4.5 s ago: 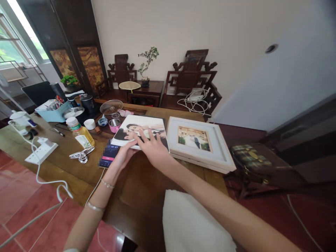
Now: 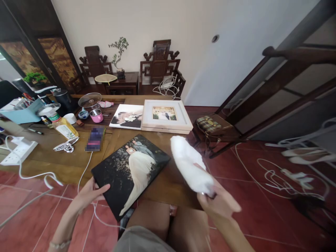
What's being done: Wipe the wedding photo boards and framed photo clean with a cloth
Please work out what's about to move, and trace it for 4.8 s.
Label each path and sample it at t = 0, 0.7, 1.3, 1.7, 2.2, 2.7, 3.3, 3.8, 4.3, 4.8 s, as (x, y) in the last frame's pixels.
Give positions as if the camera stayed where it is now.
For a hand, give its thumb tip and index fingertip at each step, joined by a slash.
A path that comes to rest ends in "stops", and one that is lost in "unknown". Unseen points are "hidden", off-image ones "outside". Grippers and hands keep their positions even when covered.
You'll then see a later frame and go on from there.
dark wedding photo board: (132, 172) (137, 158) (139, 159) (141, 158) (142, 157) (142, 157) (142, 159) (147, 159) stops
white fluffy cloth: hidden (165, 152) (166, 152) (166, 152) (167, 151) (165, 150) (166, 151) (172, 148) (170, 148) (168, 148)
left hand: (111, 184)/(108, 176) (111, 164)/(103, 158) (111, 164)/(102, 159) (111, 165)/(103, 158) (111, 164)/(102, 158) (112, 164)/(101, 158) (111, 164)/(101, 157) (113, 158)/(106, 152) stops

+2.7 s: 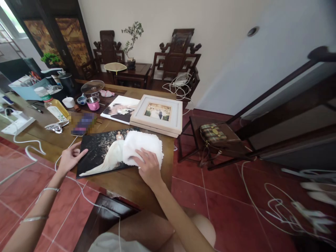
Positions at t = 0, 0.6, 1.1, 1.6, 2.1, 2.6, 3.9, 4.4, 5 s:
dark wedding photo board: (112, 150) (112, 151) (117, 153) (114, 153) (116, 155) stops
white fluffy cloth: (142, 148) (143, 149) (150, 147) (149, 147) (147, 148) (148, 145) (147, 144) (148, 146) (145, 150)
left hand: (88, 150)/(83, 143) (87, 150)/(83, 143) (90, 145)/(89, 138) (90, 145)/(88, 137) (91, 145)/(89, 136) (92, 145)/(90, 136) (93, 146)/(92, 137) (92, 145)/(92, 137) (94, 145)/(96, 138)
right hand: (141, 160)/(131, 158) (141, 160)/(131, 158) (149, 161)/(137, 153) (148, 159)/(137, 153) (145, 159)/(135, 153) (147, 157)/(136, 151) (147, 156)/(137, 149) (148, 159)/(137, 151) (149, 164)/(137, 159)

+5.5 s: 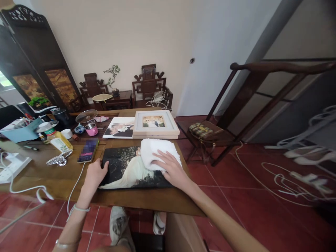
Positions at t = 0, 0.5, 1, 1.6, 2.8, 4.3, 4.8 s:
white fluffy cloth: (160, 155) (161, 154) (161, 154) (161, 152) (162, 157) (157, 165) (151, 166)
left hand: (108, 162)/(104, 162) (109, 160)/(105, 160) (114, 162)/(108, 154) (121, 164)/(119, 152) (123, 163)/(122, 152) stops
right hand: (168, 171)/(151, 163) (169, 171)/(153, 163) (168, 170)/(153, 162) (165, 169)/(150, 163) (166, 171)/(155, 169) (163, 182)/(151, 180) (154, 185)/(141, 180)

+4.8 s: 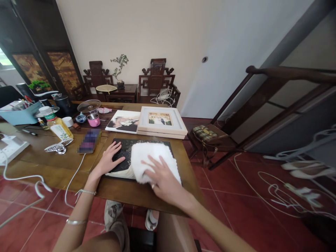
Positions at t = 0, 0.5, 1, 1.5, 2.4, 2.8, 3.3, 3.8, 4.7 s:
white fluffy cloth: (154, 163) (148, 144) (142, 165) (139, 160) (143, 164) (169, 157) (150, 150) (143, 142) (166, 161)
left hand: (125, 157)/(124, 145) (123, 156)/(122, 143) (118, 152)/(121, 144) (118, 152)/(121, 144) (121, 154)/(122, 146) stops
right hand: (156, 183)/(143, 176) (142, 156)/(135, 151) (138, 185)/(128, 177) (134, 178)/(126, 172) (141, 183)/(132, 178) (165, 172)/(157, 168) (142, 153)/(138, 148) (137, 142)/(134, 139) (167, 176)/(162, 174)

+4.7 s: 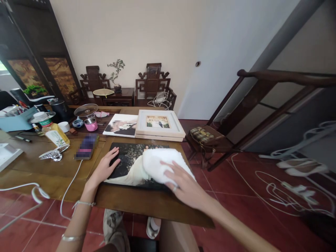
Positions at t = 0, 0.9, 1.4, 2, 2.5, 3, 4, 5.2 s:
white fluffy cloth: (166, 166) (163, 155) (165, 185) (160, 158) (164, 162) (149, 183) (146, 153) (136, 151)
right hand: (167, 181)/(162, 180) (162, 166)/(156, 165) (167, 209)/(157, 208) (155, 170)/(149, 166) (159, 173)/(153, 171) (149, 207)/(139, 201) (137, 166)/(131, 161) (120, 151)/(119, 150)

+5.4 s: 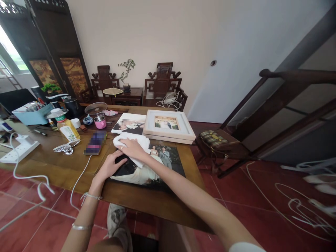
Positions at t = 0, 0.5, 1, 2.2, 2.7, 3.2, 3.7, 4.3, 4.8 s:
white fluffy cloth: (132, 145) (173, 156) (175, 162) (173, 158) (172, 161) (174, 170) (171, 157) (176, 188) (171, 161)
right hand: (118, 147)/(119, 143) (165, 163)/(162, 164) (171, 171)/(171, 175) (166, 168)/(165, 170) (166, 171)/(163, 172) (168, 186)/(166, 187) (165, 165)/(164, 167) (173, 210)/(172, 211) (165, 175)/(162, 175)

